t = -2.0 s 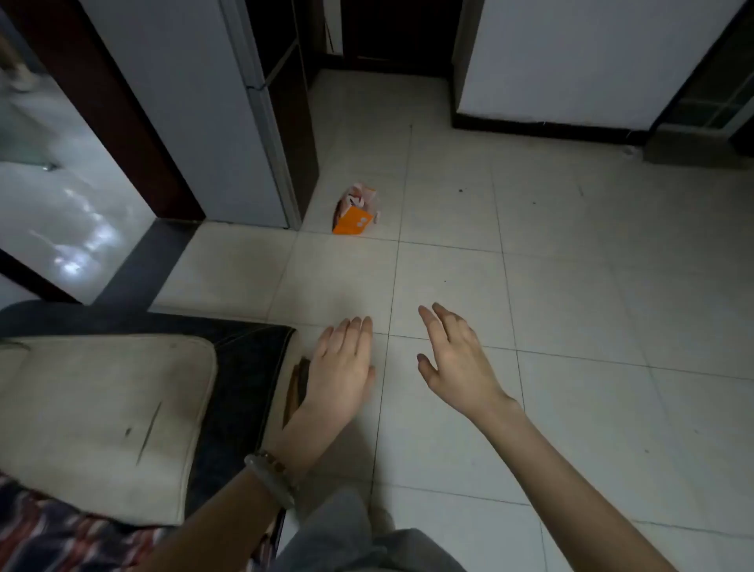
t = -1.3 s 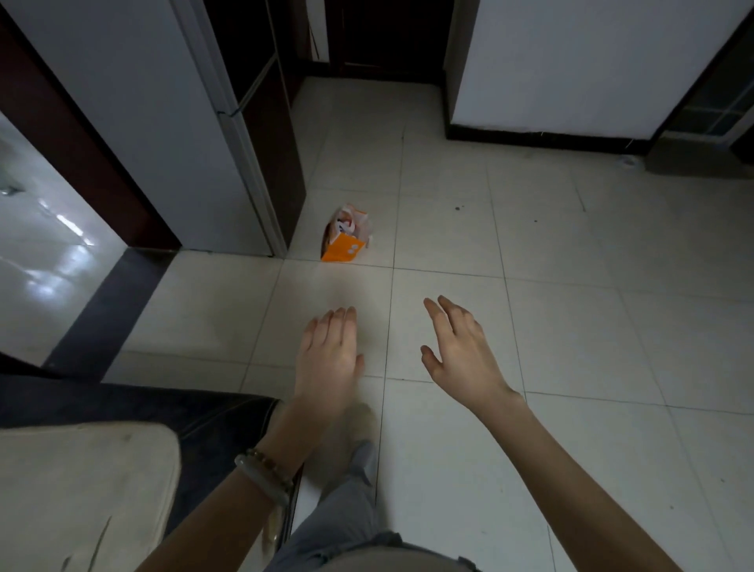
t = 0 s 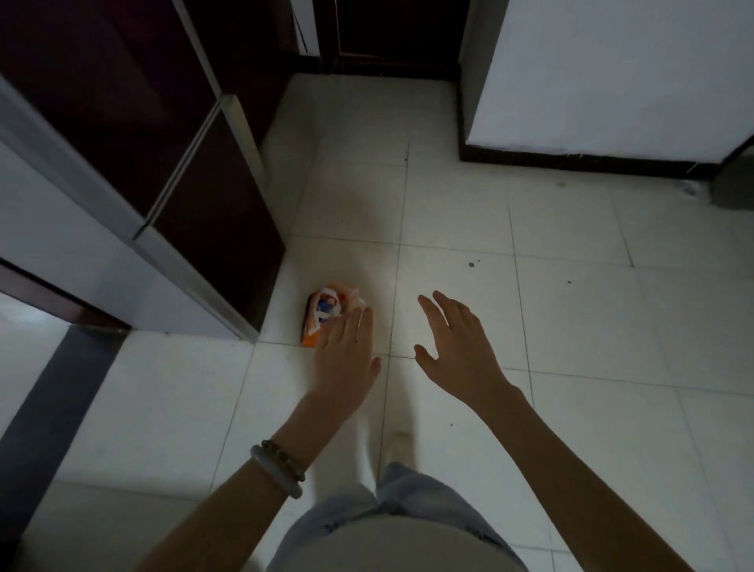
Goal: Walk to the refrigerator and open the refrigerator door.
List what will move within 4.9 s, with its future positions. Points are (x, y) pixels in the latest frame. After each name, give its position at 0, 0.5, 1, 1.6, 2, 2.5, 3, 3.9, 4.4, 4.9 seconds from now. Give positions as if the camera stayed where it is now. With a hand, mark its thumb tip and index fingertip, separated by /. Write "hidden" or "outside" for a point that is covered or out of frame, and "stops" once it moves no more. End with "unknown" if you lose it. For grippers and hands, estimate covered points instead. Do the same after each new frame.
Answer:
dark red upper refrigerator door: (106, 85) (106, 85) (106, 85) (106, 85) (106, 85) (106, 85) (106, 85) outside outside outside
left hand: (379, 362)/(364, 311) (372, 270)/(354, 231) (354, 174)/(331, 141) (295, 138)/(257, 115) (264, 136)/(215, 119) (155, 93)/(80, 56) outside outside outside outside
right hand: (418, 351)/(426, 302) (416, 242)/(419, 204) (376, 151)/(375, 119) (311, 120)/(294, 93) (269, 118)/(236, 92) (177, 60)/(121, 13) outside outside outside outside

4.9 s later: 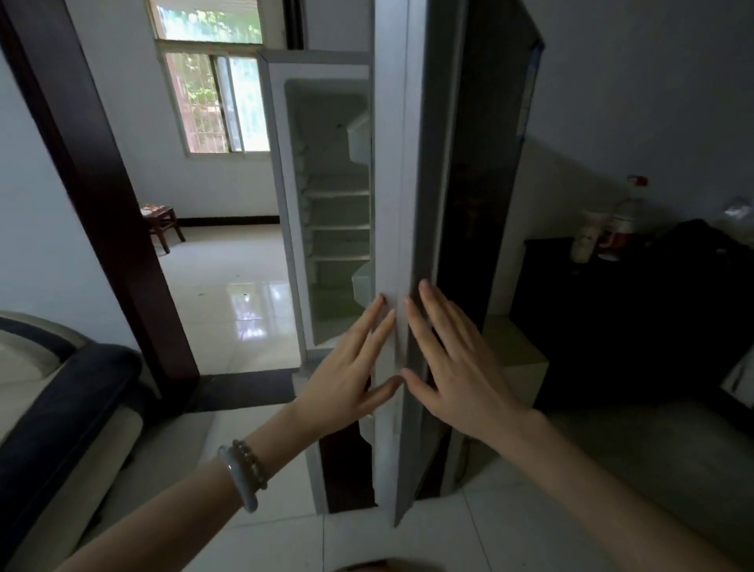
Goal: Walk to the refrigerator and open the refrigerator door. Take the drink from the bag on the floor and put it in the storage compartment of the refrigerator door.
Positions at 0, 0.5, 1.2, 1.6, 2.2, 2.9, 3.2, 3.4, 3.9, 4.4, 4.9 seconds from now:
dark red upper refrigerator door: (448, 242) (565, 269) (613, 253) (618, 233) (627, 215) (627, 214) (630, 223) (630, 223) (630, 223) hidden hidden
left hand: (404, 374)/(389, 311) (574, 438)/(591, 372) (565, 345)/(564, 297) (596, 345)/(608, 304) (544, 434)/(562, 400) (570, 426)/(566, 398) (566, 436)/(568, 395) (545, 423)/(532, 384) (370, 499)/(340, 463) outside/(308, 568) outside
right hand: (399, 367)/(410, 296) (617, 422)/(656, 347) (617, 386)/(630, 327) (685, 371)/(709, 324) (732, 347)/(748, 298) (734, 332)/(753, 280) (669, 359)/(671, 312) (589, 396)/(579, 350) (435, 459)/(413, 429) (388, 545)/(370, 523) outside

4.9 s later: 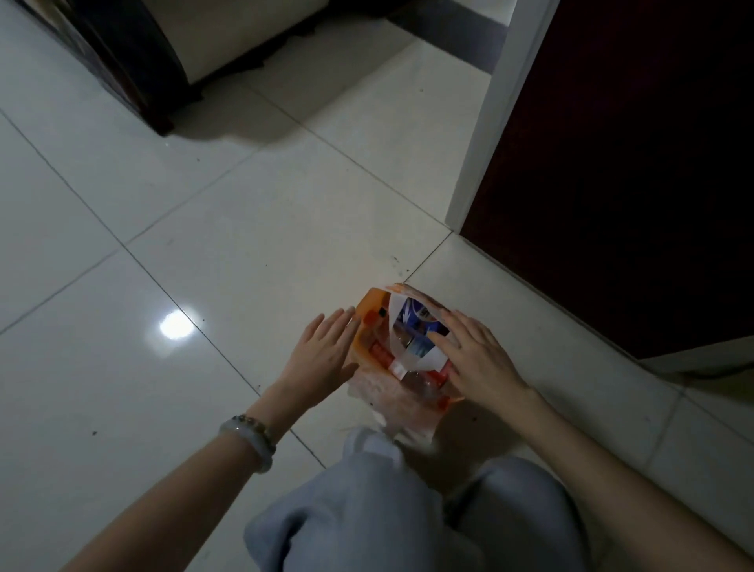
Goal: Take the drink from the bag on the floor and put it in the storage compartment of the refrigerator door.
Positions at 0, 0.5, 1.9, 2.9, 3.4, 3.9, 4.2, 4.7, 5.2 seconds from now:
orange and white shopping bag: (403, 360) (423, 371) (437, 382) stops
blue drink can: (415, 321) (415, 321) (416, 334) (499, 352) (486, 343) (475, 345) (487, 343) (555, 282) hidden
red-capped water bottle: (395, 363) (395, 363) (395, 363) (395, 363) (448, 387) (478, 425) (501, 432) hidden hidden
left hand: (363, 360)/(361, 310) (386, 363)/(397, 317) (423, 373)/(411, 298) (385, 354)/(407, 322) (392, 368)/(412, 327) (439, 385)/(433, 346) (461, 410)/(464, 357) (516, 352)/(493, 279) unknown
right hand: (449, 368)/(433, 332) (505, 291)/(503, 285) (432, 370)/(428, 299) (478, 390)/(505, 324) (467, 378)/(493, 317) (459, 382)/(486, 319) (469, 380)/(499, 317) (552, 328)/(594, 233) unknown

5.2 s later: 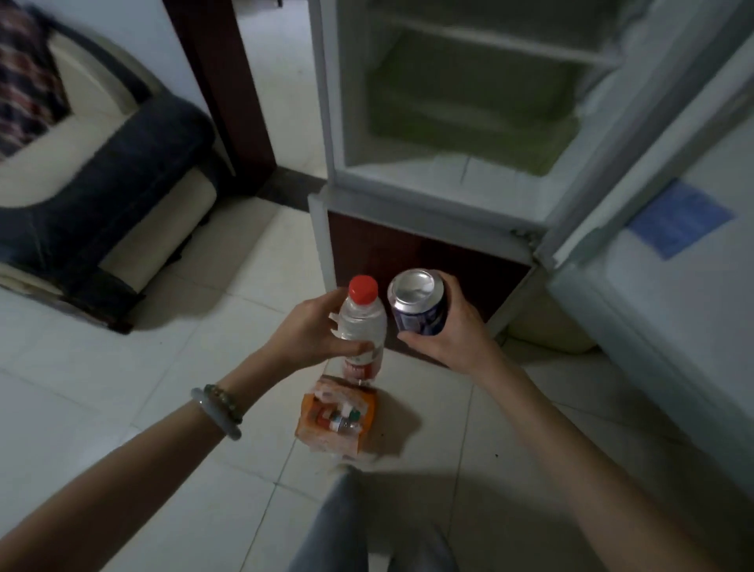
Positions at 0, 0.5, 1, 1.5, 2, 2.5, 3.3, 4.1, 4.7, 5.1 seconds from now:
blue drink can: (418, 303) (677, 250) outside outside outside hidden outside hidden hidden hidden
red-capped water bottle: (362, 331) (606, 180) outside (683, 236) (680, 238) (706, 239) (691, 240) (644, 222) hidden hidden
left hand: (374, 342)/(366, 298) (573, 223)/(576, 159) (747, 212)/outside (691, 253)/(688, 221) (694, 248)/(696, 197) (748, 251)/outside (737, 256)/outside (342, 312)/(332, 266) (309, 425)/(296, 404) (306, 429)/(296, 412)
right hand: (399, 337)/(421, 277) (613, 276)/(709, 198) outside outside outside unknown

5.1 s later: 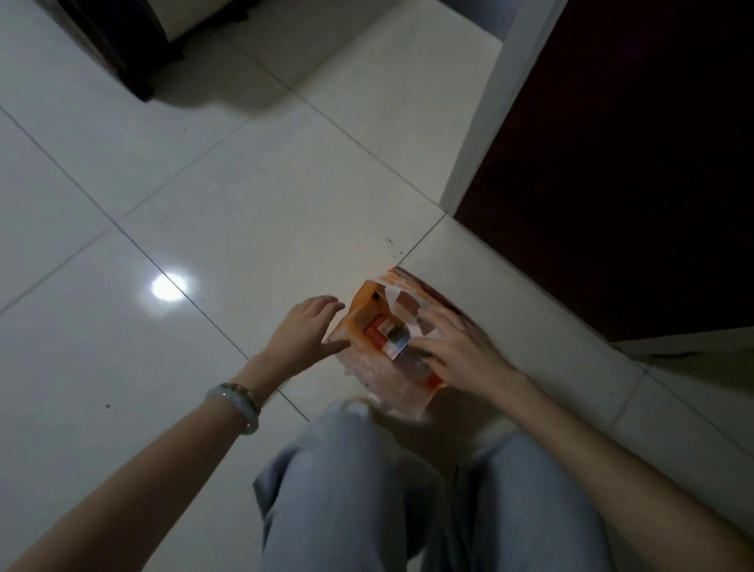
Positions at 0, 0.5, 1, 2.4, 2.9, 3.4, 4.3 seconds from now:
orange and white shopping bag: (392, 344) (399, 343) (400, 341) (487, 336) stops
red-capped water bottle: (389, 337) (389, 337) (396, 339) (478, 309) (481, 306) (481, 306) (721, 234)
white-capped clear bottle: hidden hidden hidden hidden hidden (422, 342) outside
left hand: (350, 344)/(342, 306) (378, 375)/(396, 348) (385, 359)/(421, 337) (383, 337)/(393, 305) (417, 306)/(417, 292) (402, 357)/(411, 321) (633, 279)/(553, 156)
right hand: (431, 362)/(415, 346) (454, 336)/(443, 310) (455, 337)/(447, 301) (447, 336)/(471, 297) (450, 332)/(478, 292) (452, 334)/(480, 291) (635, 302)/(674, 214)

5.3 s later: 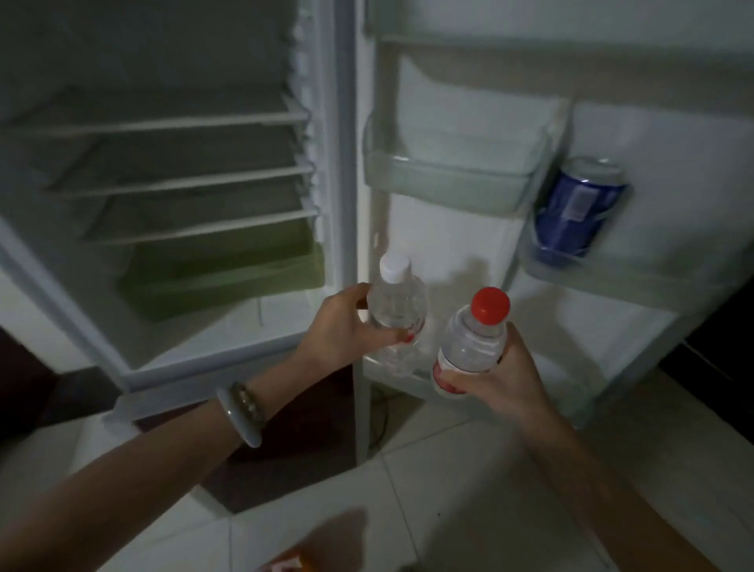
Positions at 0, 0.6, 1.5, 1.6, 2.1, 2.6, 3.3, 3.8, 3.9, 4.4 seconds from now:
orange and white shopping bag: (289, 563) (289, 563) (289, 563) (289, 563) (289, 563) (289, 563) (289, 563) outside outside outside
white-capped clear bottle: (397, 309) (454, 312) (448, 323) (448, 321) (439, 328) hidden hidden hidden hidden hidden
left hand: (408, 334)/(391, 297) (464, 323)/(449, 319) (463, 343)/(433, 320) (461, 352)/(430, 323) (351, 448)/(326, 390) outside outside outside outside outside
right hand: (440, 369)/(457, 346) (457, 353)/(479, 323) (452, 367)/(481, 322) (457, 361)/(487, 320) (359, 445)/(353, 398) outside/(240, 552) outside outside outside outside

